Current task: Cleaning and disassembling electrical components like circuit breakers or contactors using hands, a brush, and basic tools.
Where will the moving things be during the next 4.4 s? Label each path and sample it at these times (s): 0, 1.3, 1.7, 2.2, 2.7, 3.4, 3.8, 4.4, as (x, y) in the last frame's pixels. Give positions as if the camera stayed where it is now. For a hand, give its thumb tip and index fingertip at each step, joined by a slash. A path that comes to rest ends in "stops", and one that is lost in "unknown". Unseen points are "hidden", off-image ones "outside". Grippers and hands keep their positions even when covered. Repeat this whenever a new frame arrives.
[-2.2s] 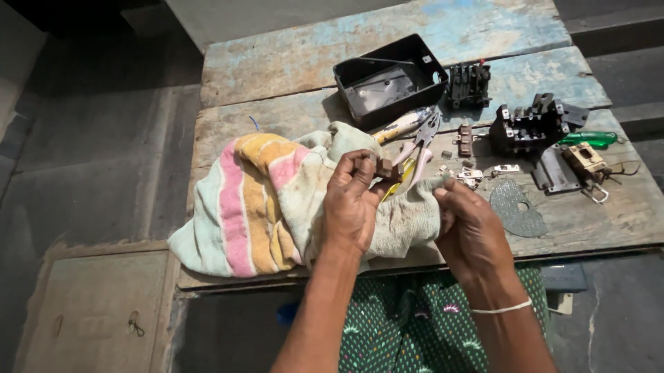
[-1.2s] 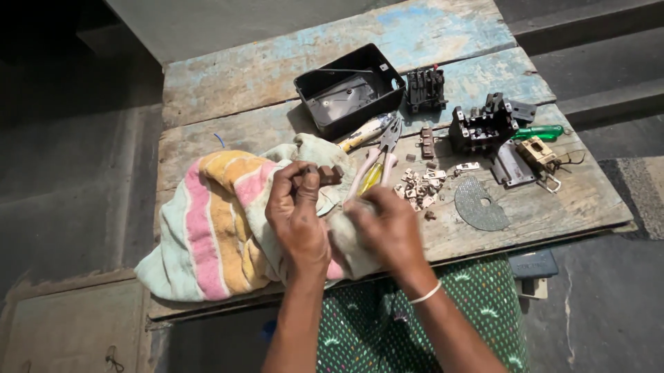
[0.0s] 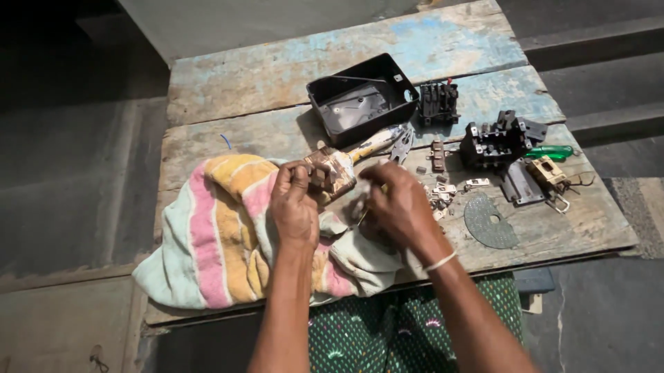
brown plastic contact carrier: (320, 178) (342, 178) (355, 182) (347, 136) (344, 135) (335, 144) (340, 141) (350, 138)
wide paint brush: (334, 169) (379, 132) (401, 136) (482, 139) (470, 123) (446, 127) (411, 146) (484, 112)
left hand: (300, 169)/(306, 166) (353, 148)/(353, 154) (358, 142)/(360, 153) (327, 136)/(332, 130) (330, 135)/(330, 127) (323, 144)/(322, 137) (331, 143)/(328, 136) (333, 137)/(338, 121)
right hand: (370, 189)/(358, 184) (415, 121)/(411, 103) (402, 156)/(407, 133) (466, 145)/(463, 136) (456, 136)/(476, 112) (424, 142)/(425, 126) (425, 143)/(422, 143) (453, 127)/(473, 103)

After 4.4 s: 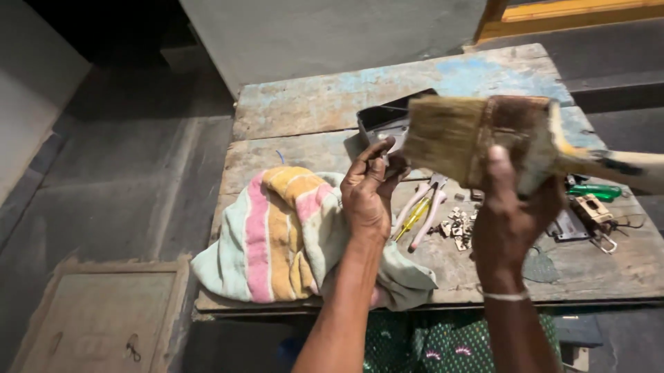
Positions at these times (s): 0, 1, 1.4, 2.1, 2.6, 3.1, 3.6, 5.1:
brown plastic contact carrier: (390, 162) hidden hidden (374, 193) (376, 202) (393, 204) (397, 188) (388, 198)
wide paint brush: (516, 143) (479, 130) (447, 142) (485, 173) (501, 180) (496, 179) (515, 199) (495, 185)
left hand: (375, 160)/(380, 146) (373, 161)/(386, 145) (358, 165)/(382, 154) (366, 176)/(395, 166) (363, 180)/(388, 178) (381, 181)/(393, 182) (381, 181)/(396, 156) (371, 192)/(394, 158)
right hand: (487, 154)/(506, 136) (485, 155)/(487, 147) (459, 158)/(462, 159) (473, 197)/(474, 208) (498, 187)/(492, 181) (482, 193)/(487, 191) (522, 201)/(511, 194) (484, 197)/(496, 182)

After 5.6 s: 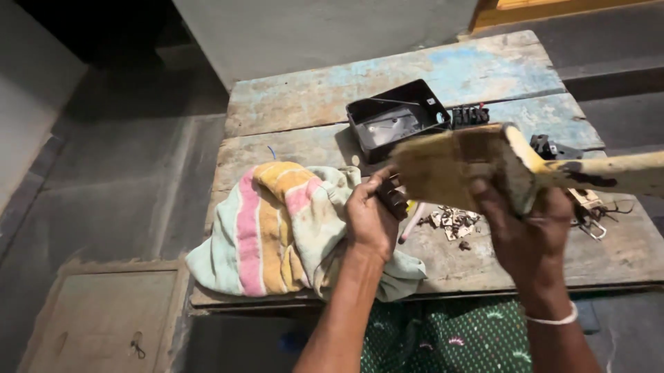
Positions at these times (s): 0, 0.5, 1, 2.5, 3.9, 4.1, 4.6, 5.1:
brown plastic contact carrier: (392, 197) (384, 192) (376, 187) (381, 187) (384, 187) (385, 187) (390, 186) hidden
wide paint brush: (488, 168) (450, 183) (484, 194) (501, 216) (486, 173) (465, 185) (490, 169) (457, 189)
left hand: (374, 182)/(398, 167) (371, 190)/(376, 152) (356, 167)/(377, 164) (352, 170)/(371, 162) (370, 174)/(373, 163) (372, 181)/(376, 159) (381, 189)/(382, 166) (378, 188)/(378, 162)
right hand: (478, 183)/(485, 170) (453, 201)/(461, 189) (473, 213)/(476, 202) (484, 227)/(501, 206) (481, 196)/(498, 194) (454, 206)/(453, 202) (472, 186)/(484, 184) (448, 210)/(453, 201)

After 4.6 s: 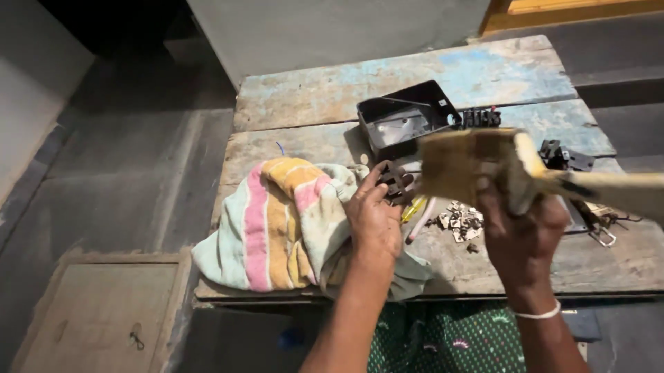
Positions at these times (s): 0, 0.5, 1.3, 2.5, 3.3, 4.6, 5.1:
brown plastic contact carrier: (394, 183) hidden hidden (424, 196) (481, 228) (504, 216) (453, 246)
wide paint brush: (498, 168) (463, 188) (470, 183) (360, 168) stops
left hand: (385, 187)/(387, 163) (382, 185)/(383, 159) (379, 191)/(385, 165) (405, 187)/(409, 179) (430, 229)/(444, 215) (426, 242)/(447, 225) (415, 236)/(430, 222)
right hand: (480, 185)/(492, 183) (454, 209)/(460, 199) (465, 204)/(464, 199) (437, 205)/(425, 204) (465, 239)/(470, 225) (484, 226)/(490, 226) (451, 261)/(469, 243)

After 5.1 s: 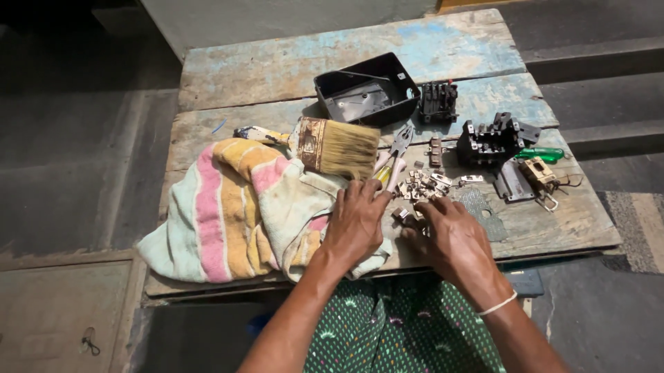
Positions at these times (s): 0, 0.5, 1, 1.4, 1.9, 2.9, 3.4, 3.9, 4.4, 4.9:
brown plastic contact carrier: (409, 219) (392, 211) (395, 213) (398, 213) (404, 219) (383, 195) (387, 202) (406, 222) (402, 215) (383, 201)
left hand: (373, 212)/(387, 196) (367, 207)/(375, 189) (357, 207)/(366, 185) (357, 207)/(370, 183) (359, 207)/(370, 183) (362, 209)/(370, 183) (363, 208)/(370, 182) (359, 205)/(368, 180) (366, 209)/(374, 195) (360, 216)/(366, 197)
right hand: (407, 233)/(423, 214) (398, 218)/(399, 206) (397, 227)/(402, 217) (400, 226)/(406, 213) (411, 234)/(410, 220) (395, 214)/(394, 197) (407, 226)/(404, 208) (419, 237)/(416, 221) (409, 233)/(409, 214) (397, 219)/(398, 205)

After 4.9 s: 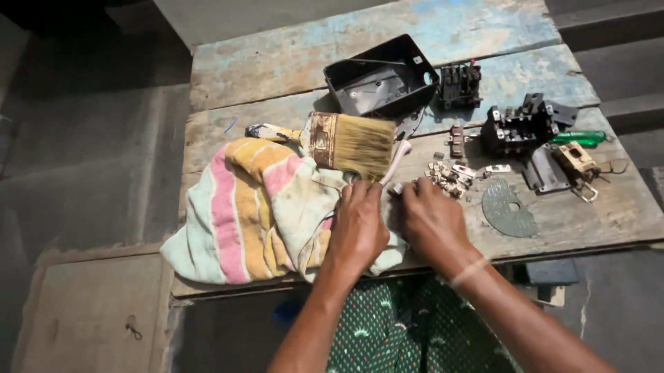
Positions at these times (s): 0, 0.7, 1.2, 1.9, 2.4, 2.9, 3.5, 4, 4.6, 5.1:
brown plastic contact carrier: (397, 193) (418, 215) (398, 193) (433, 228) (409, 211) (403, 216) (418, 213) (398, 196) (421, 201) (430, 203)
left hand: (373, 211)/(378, 190) (368, 207)/(377, 184) (370, 207)/(377, 181) (383, 208)/(391, 189) (428, 249)/(406, 174) (422, 258)/(393, 182) (421, 251)/(391, 177) (381, 215)/(391, 190) (377, 211)/(386, 186) (377, 207)/(385, 186)
right hand: (413, 212)/(413, 197) (426, 236)/(428, 219) (413, 219)/(413, 198) (456, 245)/(450, 219) (422, 214)/(399, 209) (413, 215)/(389, 209) (426, 216)/(412, 207) (408, 221)/(409, 196) (422, 218)/(428, 209) (425, 216)/(433, 208)

